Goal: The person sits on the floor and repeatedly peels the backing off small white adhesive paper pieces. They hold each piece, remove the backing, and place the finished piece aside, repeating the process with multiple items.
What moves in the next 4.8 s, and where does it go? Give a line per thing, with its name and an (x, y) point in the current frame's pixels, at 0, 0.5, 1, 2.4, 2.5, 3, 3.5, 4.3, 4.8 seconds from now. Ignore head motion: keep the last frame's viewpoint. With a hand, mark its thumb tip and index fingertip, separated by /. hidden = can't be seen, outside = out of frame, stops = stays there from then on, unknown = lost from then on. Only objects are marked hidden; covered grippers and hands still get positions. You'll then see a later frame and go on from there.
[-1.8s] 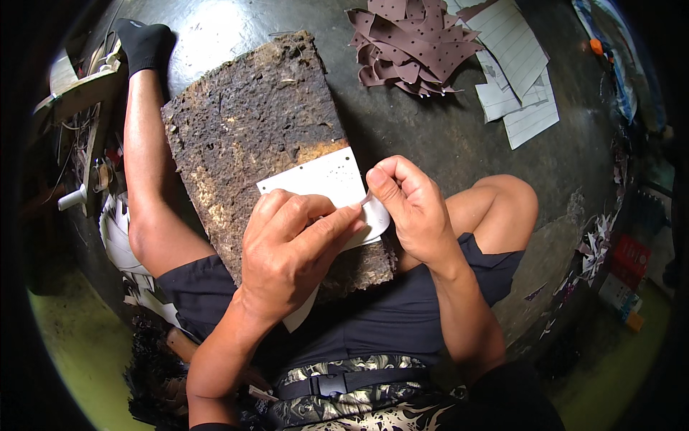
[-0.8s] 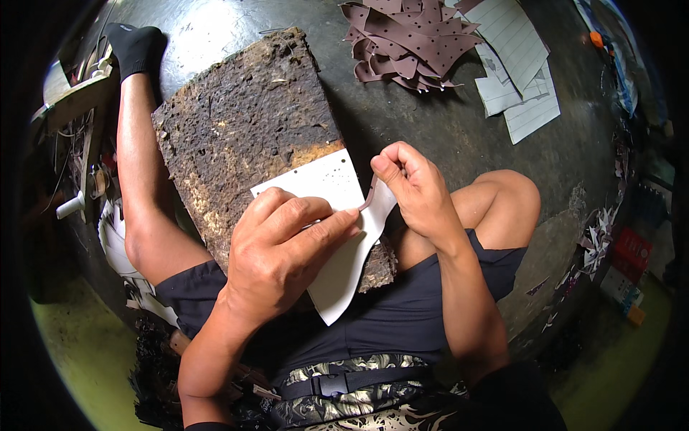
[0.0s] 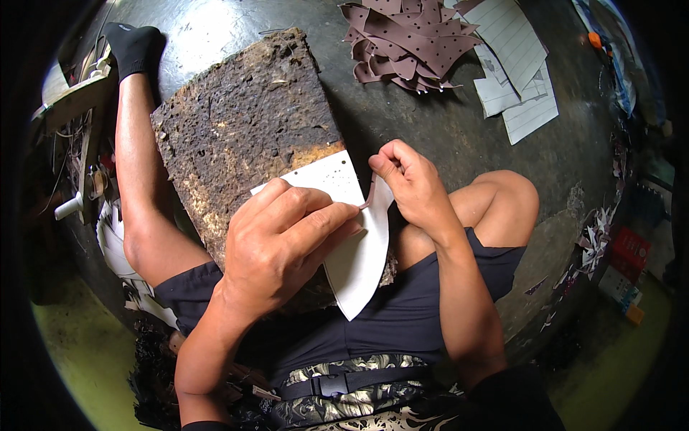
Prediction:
curved white-and-brown shoe cutout: (358, 248) (361, 245) (371, 243) (386, 211) (342, 222) (328, 252) (339, 281) (343, 273) (341, 270)
left hand: (343, 229)/(349, 208) (339, 235)/(350, 206) (343, 230)/(349, 206) (358, 241)/(343, 211) (321, 243)/(321, 221) (335, 275)/(324, 244) (359, 220)/(354, 188) (355, 225)/(351, 201) (347, 222)/(349, 200)
right hand: (371, 157)/(377, 164) (371, 160)/(381, 165) (377, 153)/(386, 157) (385, 248)/(395, 171) (376, 259)/(370, 195) (350, 213)/(350, 193) (365, 193)/(360, 182) (364, 178)/(359, 186) (362, 178)/(356, 184)

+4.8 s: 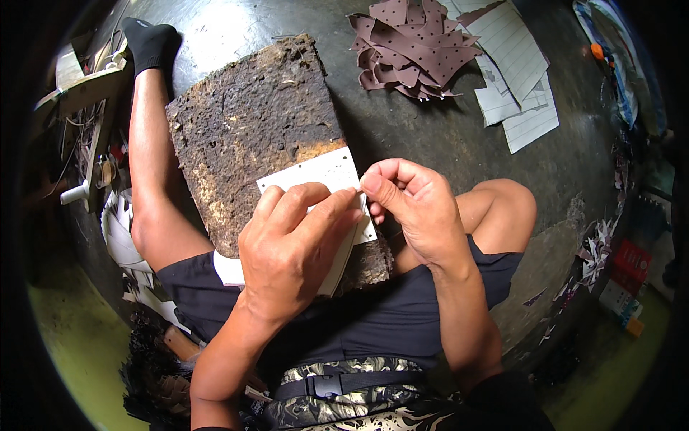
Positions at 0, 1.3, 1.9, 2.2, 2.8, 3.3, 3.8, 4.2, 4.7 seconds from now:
curved white-and-brown shoe cutout: (338, 264) (344, 248) (348, 244) (350, 244) (357, 241) (363, 236) (368, 227) (372, 220) (377, 219)
right hand: (363, 177)/(357, 183) (367, 173)/(360, 181) (366, 172)/(362, 183) (365, 169)/(364, 184) (366, 165)/(369, 177) (367, 160)/(373, 173) (366, 156)/(376, 169) (371, 148)/(381, 157) (363, 180)/(411, 130)

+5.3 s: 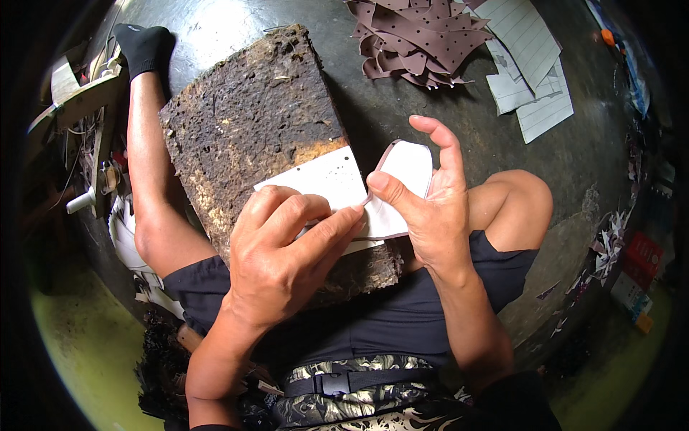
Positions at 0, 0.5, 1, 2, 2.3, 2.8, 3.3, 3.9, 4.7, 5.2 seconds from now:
curved white-and-brown shoe cutout: (385, 215) (388, 204) (391, 196) (396, 189) (399, 186) (407, 183) (525, 113) hidden hidden hidden
curved white-and-brown shoe cutout: hidden hidden hidden hidden hidden hidden hidden (144, 251) (138, 252) (356, 314)
left hand: (343, 233)/(354, 209) (342, 232)/(356, 209) (344, 232)/(355, 207) (344, 225)/(350, 203) (348, 222)/(353, 201) (360, 216)/(358, 198) (356, 233)/(367, 210) (141, 253)/(132, 235) (123, 255)/(120, 249) (331, 276)/(321, 231)
right hand: (369, 177)/(406, 121) (366, 175)/(393, 116) (369, 173)/(388, 115) (384, 166)/(399, 121) (391, 161)/(406, 119) (402, 155)/(420, 116) (554, 85)/(587, 57) (448, 78)/(434, 62) (488, 148)/(483, 126) (398, 226)/(382, 195)

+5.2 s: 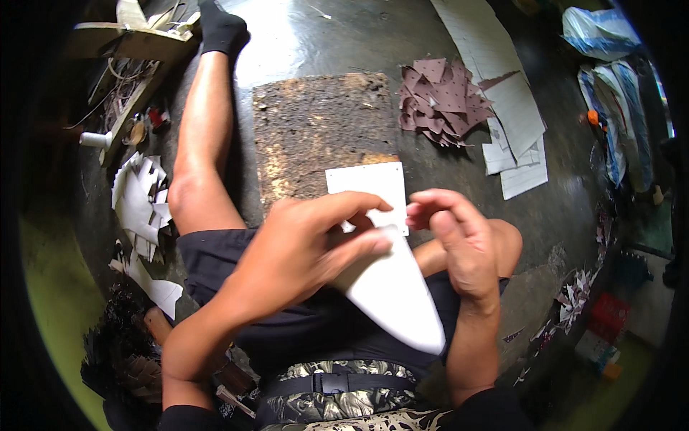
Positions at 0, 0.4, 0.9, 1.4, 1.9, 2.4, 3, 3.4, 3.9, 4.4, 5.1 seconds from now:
curved white-and-brown shoe cutout: (385, 282) (393, 241) (397, 243) (397, 244) (393, 246) (394, 242) (399, 231) (399, 226) (399, 223) (399, 222) (432, 193)
left hand: (380, 241)/(376, 209) (392, 217)/(395, 199) (389, 221)/(393, 204) (390, 224)/(394, 204) (390, 222)/(394, 206) (385, 227)/(392, 209) (383, 228)/(391, 212) (383, 230)/(391, 214) (381, 232)/(391, 214) (380, 235)/(392, 216) (387, 231)/(402, 213)
right hand: (427, 216)/(416, 198) (404, 207)/(400, 202) (402, 201)/(398, 203) (402, 192)/(396, 203) (400, 192)/(402, 201) (402, 189)/(401, 198) (404, 184)/(404, 193) (405, 181)/(405, 189) (408, 178)/(410, 186) (410, 178)/(414, 185) (457, 164)/(461, 173)

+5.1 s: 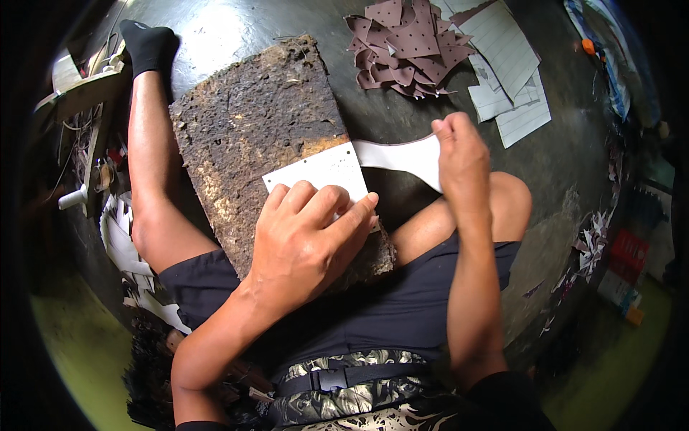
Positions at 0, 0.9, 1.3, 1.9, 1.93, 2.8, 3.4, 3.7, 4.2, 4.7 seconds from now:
curved white-and-brown shoe cutout: (415, 157) (306, 245) (262, 255) (245, 243) (245, 243) (244, 245) (239, 238) (239, 234) (367, 214) (368, 215)
left hand: (359, 224)/(370, 201) (299, 317)/(344, 296) (357, 218)/(355, 174) (355, 210)/(358, 186) (355, 210)/(358, 186) (355, 215)/(361, 187) (354, 215)/(354, 195) (351, 217)/(353, 198) stops
right hand: (438, 119)/(446, 128) (361, 192)/(369, 156) (365, 186)/(364, 176) (371, 181)/(365, 173) (372, 178)/(366, 173) (365, 169)/(361, 180) (366, 162)/(360, 182) (367, 160)/(363, 179) (368, 154)/(365, 172) (367, 147)/(367, 164)

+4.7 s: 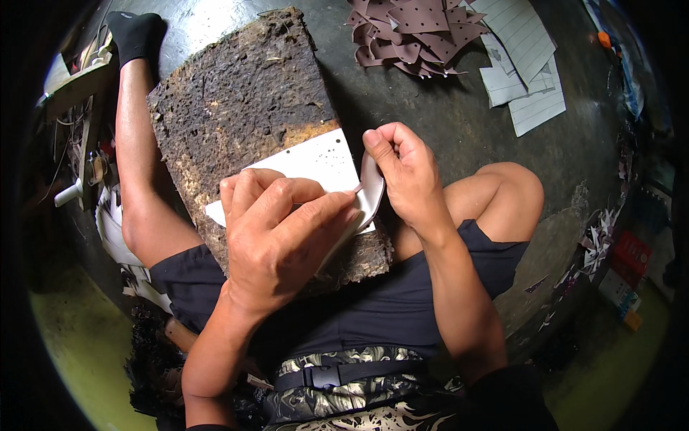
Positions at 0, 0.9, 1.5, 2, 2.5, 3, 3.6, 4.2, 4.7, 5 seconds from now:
curved white-and-brown shoe cutout: (364, 208) (359, 224) (364, 226) (369, 220) (374, 219) (377, 212) (378, 204) (381, 197) stops
right hand: (365, 132)/(366, 149) (360, 124)/(371, 132) (363, 172)/(417, 116) (364, 171)/(400, 113) (363, 175)/(400, 119) (364, 171)/(399, 125) (369, 165)/(398, 131) (374, 164)/(396, 141) stops

